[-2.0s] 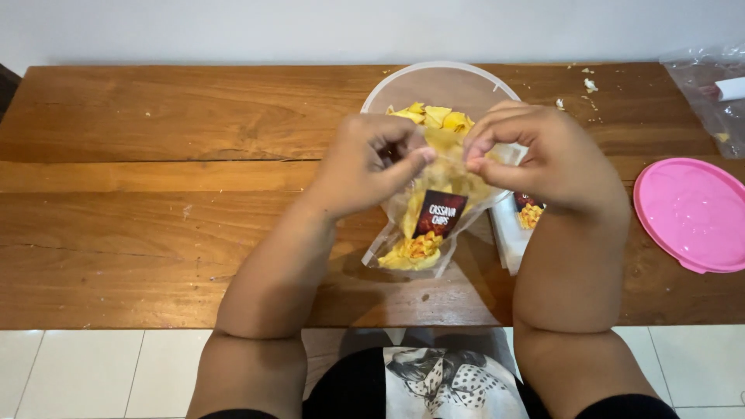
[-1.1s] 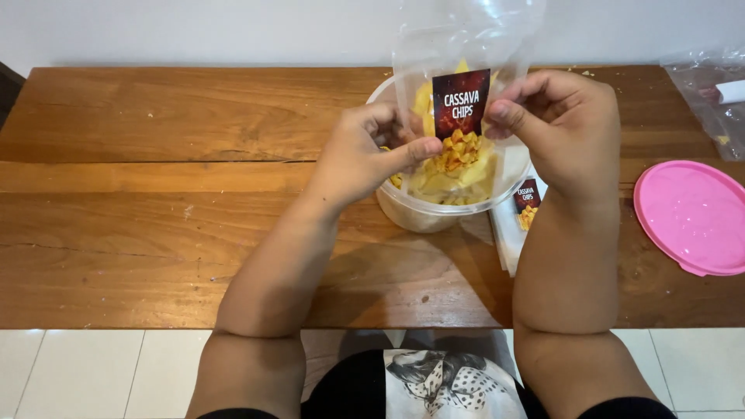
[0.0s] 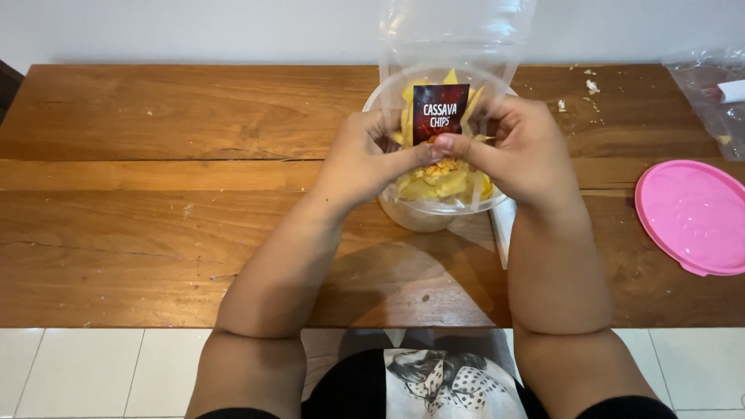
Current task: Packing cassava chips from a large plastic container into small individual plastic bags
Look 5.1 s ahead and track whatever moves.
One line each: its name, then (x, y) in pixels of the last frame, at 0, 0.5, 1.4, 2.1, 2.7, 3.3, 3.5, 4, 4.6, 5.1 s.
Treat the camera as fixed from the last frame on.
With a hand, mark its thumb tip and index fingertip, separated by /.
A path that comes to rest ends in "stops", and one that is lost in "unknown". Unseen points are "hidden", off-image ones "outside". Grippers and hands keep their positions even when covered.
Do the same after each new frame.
clear cassava chips bag: (442, 114) (439, 102) (454, 92) (313, 204) (258, 103) (250, 79) stops
clear cassava chips bag: (524, 210) (524, 210) (524, 210) (524, 210) (524, 210) (524, 210) (524, 210) (524, 210) (532, 201) (577, 215)
left hand: (445, 153)/(441, 136) (452, 134)/(418, 158) (414, 97)/(396, 130) (300, 224)/(299, 230) (239, 123)/(223, 103) (248, 123)/(244, 115) (312, 173)/(312, 167) (513, 261)/(520, 228) (504, 240)/(503, 234) (537, 258)/(544, 255)
right hand: (437, 145)/(442, 122) (441, 115)/(456, 127) (484, 86)/(483, 103) (377, 195)/(368, 196) (278, 119)/(286, 109) (286, 160)/(280, 142) (326, 214)/(319, 199) (536, 205)/(554, 197) (554, 208)/(557, 207) (595, 193)/(569, 200)

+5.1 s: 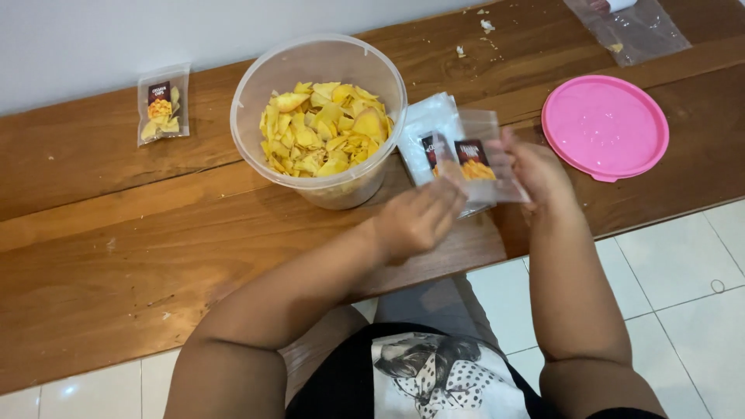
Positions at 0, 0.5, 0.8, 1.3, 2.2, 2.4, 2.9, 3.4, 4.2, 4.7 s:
clear cassava chips bag: (475, 159) (352, 263) (276, 255) (278, 255) (262, 227) (260, 226) (264, 225) (255, 200) (272, 202) (284, 213)
left hand: (457, 208)/(463, 203) (333, 310)/(346, 171) (317, 300)/(346, 204) (334, 288)/(349, 198) (322, 227)/(309, 183) (337, 239)/(310, 181) (325, 235)/(301, 177) (325, 230)/(297, 242) (313, 236)/(289, 254) (308, 249)/(303, 240)
right hand: (507, 134)/(491, 146) (377, 232)/(371, 228) (329, 249)/(326, 207) (321, 242)/(321, 212) (338, 254)/(331, 234) (335, 251)/(327, 236) (339, 234)/(331, 233) (311, 239)/(305, 216) (321, 251)/(311, 219) (304, 245)/(314, 245)

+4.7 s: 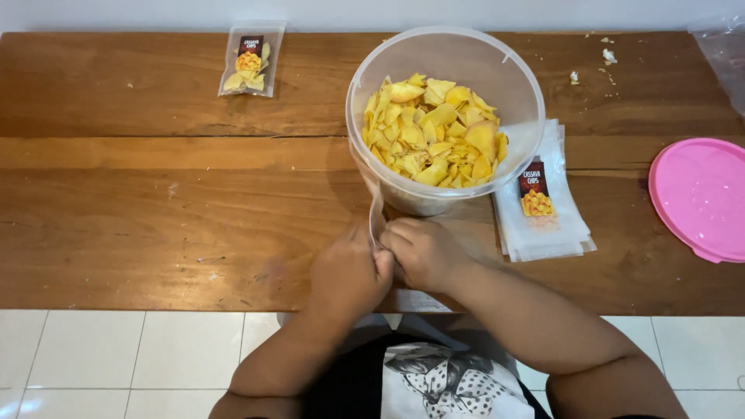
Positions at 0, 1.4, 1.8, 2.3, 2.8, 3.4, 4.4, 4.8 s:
clear cassava chips bag: (375, 212) (329, 247) (320, 246) (329, 247) (343, 266) (363, 256) (400, 265) (388, 272)
left hand: (378, 252)/(372, 240) (340, 274)/(339, 186) (306, 242)/(312, 194) (246, 232)/(263, 188) (341, 279)/(335, 230) (388, 340)/(367, 220) (389, 287)/(440, 252) (362, 254)/(439, 227)
right hand: (378, 247)/(385, 249) (374, 276)/(366, 268) (356, 292)/(352, 273) (361, 286)/(349, 280) (360, 292)/(370, 296) (386, 292)/(401, 280) (443, 170)/(431, 120) (455, 122)/(451, 121)

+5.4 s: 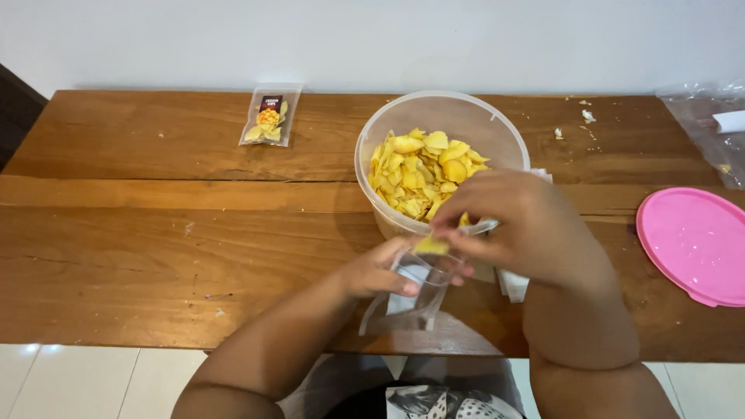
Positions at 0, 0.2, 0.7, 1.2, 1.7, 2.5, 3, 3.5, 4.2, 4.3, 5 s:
clear cassava chips bag: (410, 286) (400, 281) (406, 285) (402, 281) (401, 274) (396, 267) (395, 268) (394, 269) (393, 274) stops
yellow cassava chip: (431, 246) (421, 265) (400, 306) (395, 301) (394, 294) (391, 291) (390, 293) (388, 295) (388, 300) (387, 305) hidden
handful of yellow cassava chips: hidden hidden hidden hidden hidden hidden (450, 156) (448, 143) (406, 216) (398, 228) (392, 286)
left hand: (417, 296)/(462, 255) (389, 310)/(452, 258) (388, 315)/(455, 260) (390, 304)/(455, 252) (390, 292)/(451, 249) (387, 275)/(442, 235) (385, 274)/(441, 234) (382, 271)/(440, 234) (382, 271)/(436, 233) (382, 271)/(438, 237) (386, 279)/(441, 247)
right hand: (442, 236)/(432, 229) (439, 220)/(426, 213) (463, 219)/(460, 189) (475, 220)/(479, 188) (468, 197)/(449, 158) (447, 188)/(439, 164) (439, 172)/(437, 147) (442, 154)/(446, 131) (417, 221)/(401, 203) (412, 232)/(400, 215) (414, 243)/(398, 220)

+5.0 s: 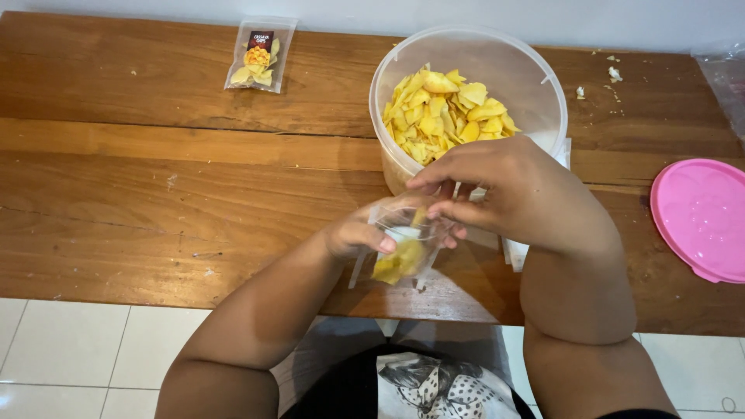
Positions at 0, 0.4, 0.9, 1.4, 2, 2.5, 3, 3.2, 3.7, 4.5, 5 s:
clear cassava chips bag: (399, 247) (391, 251) (435, 240) (409, 242) (414, 242) (413, 239) (409, 239) (408, 240) (401, 258) (402, 271) (407, 237)
handful of yellow cassava chips: (399, 258) (394, 270) (416, 257) hidden hidden hidden hidden (401, 263) (391, 287) hidden hidden
handful of yellow cassava chips: hidden hidden hidden hidden (457, 166) (470, 163) (466, 130) (468, 123) (469, 147) (438, 232) (406, 237)
left hand: (393, 250)/(456, 217) (394, 242)/(423, 224) (419, 289)/(451, 256) (406, 274)/(445, 236) (405, 285)/(462, 227) (404, 276)/(460, 223) (398, 266)/(459, 223) (402, 252)/(456, 219) (398, 249)/(462, 228) (393, 269)/(462, 242) (402, 285)/(450, 211)
right hand: (428, 213)/(412, 186) (409, 265)/(418, 252) (479, 270)/(480, 258) (449, 198)/(439, 184) (461, 189)/(469, 161) (467, 186)/(461, 163) (463, 148)/(455, 110) (463, 137)/(456, 114) (470, 163)/(454, 126) (444, 238)/(422, 223) (471, 138)/(467, 119)

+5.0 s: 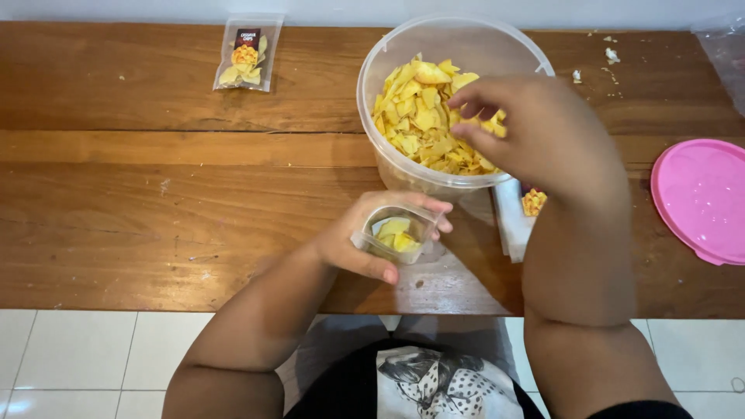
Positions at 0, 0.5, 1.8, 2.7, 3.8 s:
clear cassava chips bag: (397, 234) (411, 231) (399, 236) (397, 253) (394, 234)
handful of yellow cassava chips: hidden hidden (464, 132) (450, 193) hidden
left hand: (393, 283)/(440, 206) (414, 272)/(458, 200) (391, 246)/(445, 198) (407, 258)/(456, 215) (407, 255)/(439, 199)
right hand: (458, 130)/(454, 111) (460, 175)/(439, 161) (473, 141)/(456, 126) (468, 192)/(453, 182) (424, 115)/(420, 98)

